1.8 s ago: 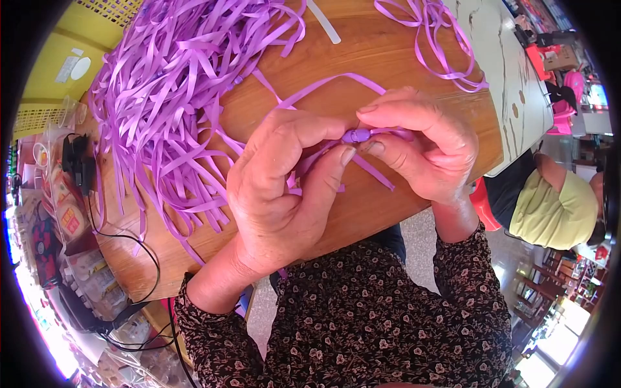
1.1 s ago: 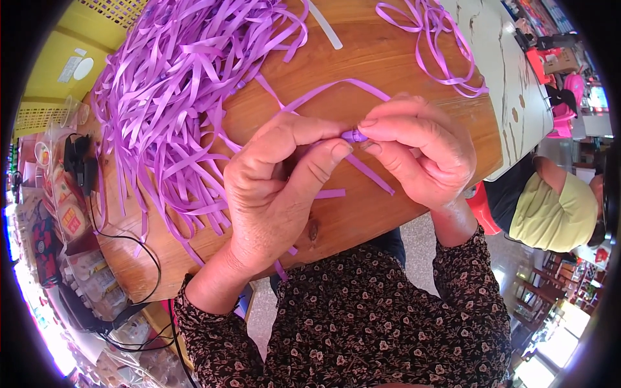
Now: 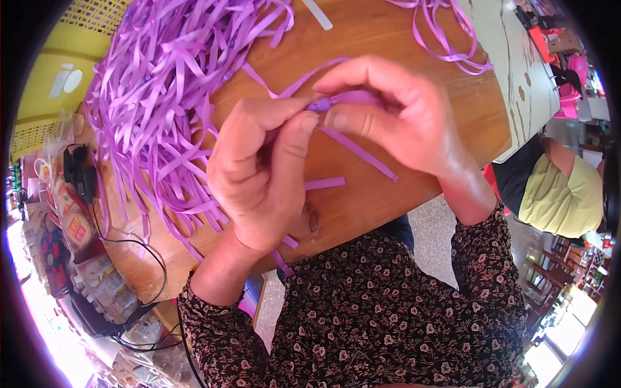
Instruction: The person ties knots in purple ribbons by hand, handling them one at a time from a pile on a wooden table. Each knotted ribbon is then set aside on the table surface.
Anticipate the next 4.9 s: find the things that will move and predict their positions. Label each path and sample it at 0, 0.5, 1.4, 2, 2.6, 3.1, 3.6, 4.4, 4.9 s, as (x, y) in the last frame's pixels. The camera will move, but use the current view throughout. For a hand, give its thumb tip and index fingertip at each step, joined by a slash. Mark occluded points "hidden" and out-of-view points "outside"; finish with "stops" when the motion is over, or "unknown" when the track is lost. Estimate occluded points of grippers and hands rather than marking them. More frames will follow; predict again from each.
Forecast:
purple ribbon with bead: (322, 104) (329, 111) (334, 123) (346, 147) (329, 116) (308, 98) (308, 105) (317, 109) (326, 120)
left hand: (303, 117)/(302, 113) (317, 127)/(312, 117) (318, 135)/(321, 119) (310, 178)/(323, 137) (312, 137)/(316, 121) (293, 115)/(289, 108) (305, 120)/(293, 108) (301, 120)/(307, 108) (320, 129)/(319, 125)
right hand: (333, 121)/(321, 93) (343, 124)/(338, 91) (364, 130)/(350, 105) (351, 152)/(356, 145) (349, 121)/(346, 144) (326, 108)/(303, 67) (327, 115)/(313, 87) (332, 114)/(321, 91) (335, 134)/(326, 96)

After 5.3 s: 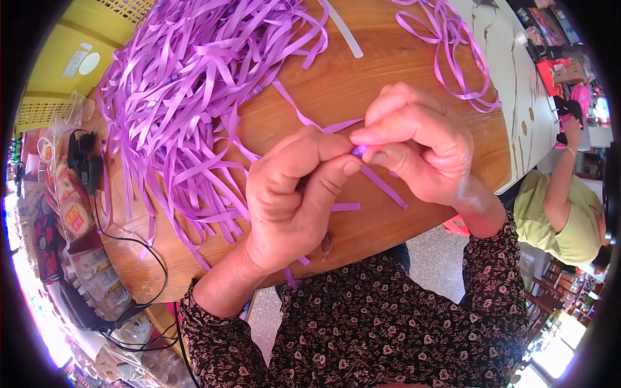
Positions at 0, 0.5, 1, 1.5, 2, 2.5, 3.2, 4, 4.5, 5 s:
purple ribbon with bead: (359, 150) (366, 184) (338, 131) (338, 129) (334, 140) (330, 146) (340, 122) (353, 143) (344, 141) (341, 132)
left hand: (351, 161)/(350, 156) (361, 195)/(359, 193) (322, 141)/(340, 146) (314, 138)/(330, 136) (327, 147)/(335, 141) (323, 154)/(329, 149) (329, 167)/(338, 157) (341, 153)/(339, 148) (333, 147)/(334, 135) (328, 148)/(332, 132)
right hand: (364, 162)/(356, 135) (371, 195)/(365, 177) (372, 143)/(332, 132) (362, 124)/(341, 98) (355, 147)/(341, 125) (362, 160)/(354, 143) (350, 164)/(365, 159) (375, 153)/(349, 109) (366, 151)/(351, 113) (377, 125)/(356, 99)

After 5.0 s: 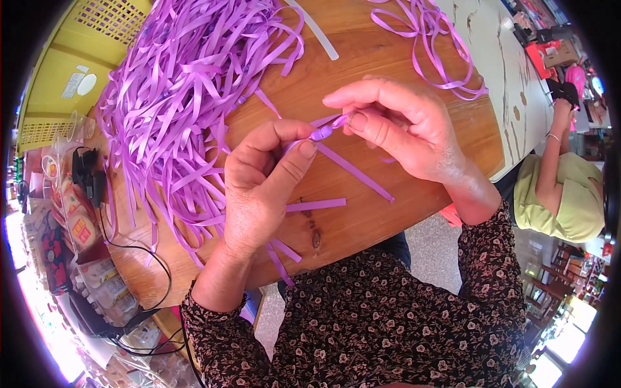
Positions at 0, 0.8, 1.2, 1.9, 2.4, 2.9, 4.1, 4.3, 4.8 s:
purple ribbon with bead: (323, 132) (327, 138) (327, 155) (311, 126) (366, 28) outside stops
purple ribbon with bead: hidden hidden hidden hidden hidden (274, 57) (275, 108) (280, 97) (277, 98)
left hand: (310, 148)/(312, 132) (319, 151)/(323, 138) (319, 165)/(322, 151) (301, 176)/(314, 152) (329, 161)/(306, 108) (362, 207)/(359, 185) (245, 112)/(260, 95) (226, 101)/(240, 96) (217, 116)/(233, 121)
right hand: (353, 121)/(330, 98) (343, 145)/(330, 121) (346, 155)/(339, 140) (324, 153)/(331, 150) (437, 18)/(423, 19) (304, 65)/(287, 50) (315, 108)/(294, 69) (357, 83)/(349, 69) (336, 110)/(333, 96)

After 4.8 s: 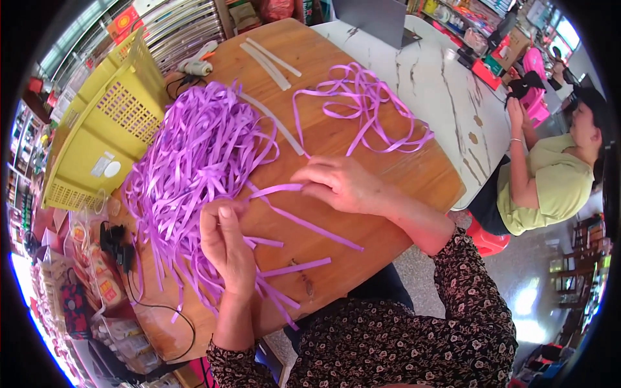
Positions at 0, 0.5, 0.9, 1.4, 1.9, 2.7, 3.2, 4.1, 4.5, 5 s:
purple ribbon with bead: (262, 192) (265, 204) (274, 207) (281, 206) (284, 210) (282, 199) (272, 208) (293, 225) (286, 219) (288, 214)
left hand: (226, 207)/(237, 210) (241, 208)/(241, 210) (268, 213)/(262, 190) (272, 211)/(273, 208) (282, 214)/(283, 211) (283, 217)/(281, 208) (280, 220)/(278, 212) (292, 221)/(293, 220) (287, 218)/(286, 214) (288, 220)/(285, 215)
right hand: (304, 193)/(299, 184) (296, 210)/(292, 197) (294, 216)/(290, 208) (312, 181)/(306, 170) (302, 215)/(290, 204) (304, 201)/(286, 191) (294, 215)/(275, 209) (308, 223)/(288, 211) (297, 223)/(290, 211) (296, 209)/(296, 207)

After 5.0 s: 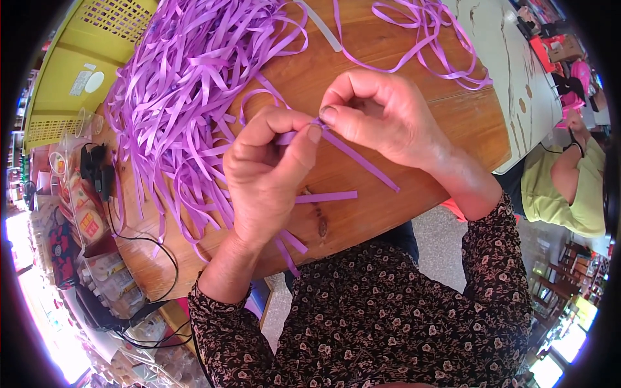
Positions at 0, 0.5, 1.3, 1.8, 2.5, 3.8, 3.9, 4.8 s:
purple ribbon with bead: (317, 123) (312, 120) (313, 121) (327, 119) (326, 123) (323, 125) (324, 124) (263, 148)
left hand: (315, 132)/(313, 124) (299, 130)/(300, 117) (304, 135)/(305, 119) (320, 140)/(317, 121) (317, 138)/(313, 121) (311, 134)/(312, 128) (309, 132)/(310, 127) (204, 176)/(214, 153)
right hand: (329, 117)/(330, 116) (322, 116)/(313, 113) (328, 131)/(322, 114) (345, 119)/(344, 110) (348, 117)/(342, 94) (354, 128)/(349, 116) (354, 124)/(350, 115) (318, 209)/(304, 191)

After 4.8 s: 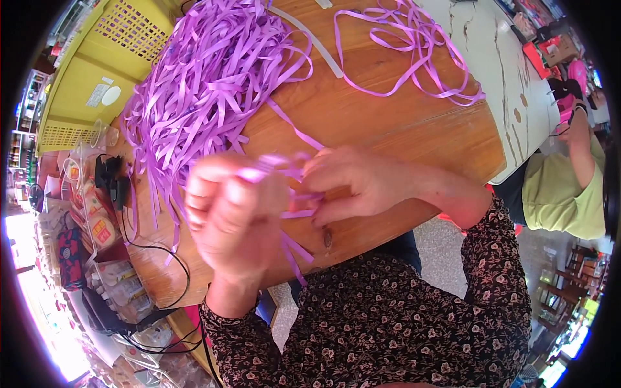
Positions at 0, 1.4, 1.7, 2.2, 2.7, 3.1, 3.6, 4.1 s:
purple ribbon with bead: (277, 165) (302, 119) (293, 110) (323, 166) (312, 117) (321, 137) (323, 137) (311, 137)
left hand: (232, 185)/(241, 166) (272, 128)/(263, 93) (272, 134)/(272, 119) (320, 145)/(331, 136) (319, 145)/(317, 130) (311, 144)/(316, 147) (311, 148)/(310, 146) (312, 151)/(309, 149)
right hand: (323, 219)/(311, 203) (343, 132)/(341, 123) (352, 110)/(351, 102) (339, 153)/(334, 137) (339, 147)/(332, 132) (354, 121)/(344, 101) (346, 145)/(330, 122) (334, 158)/(318, 136)

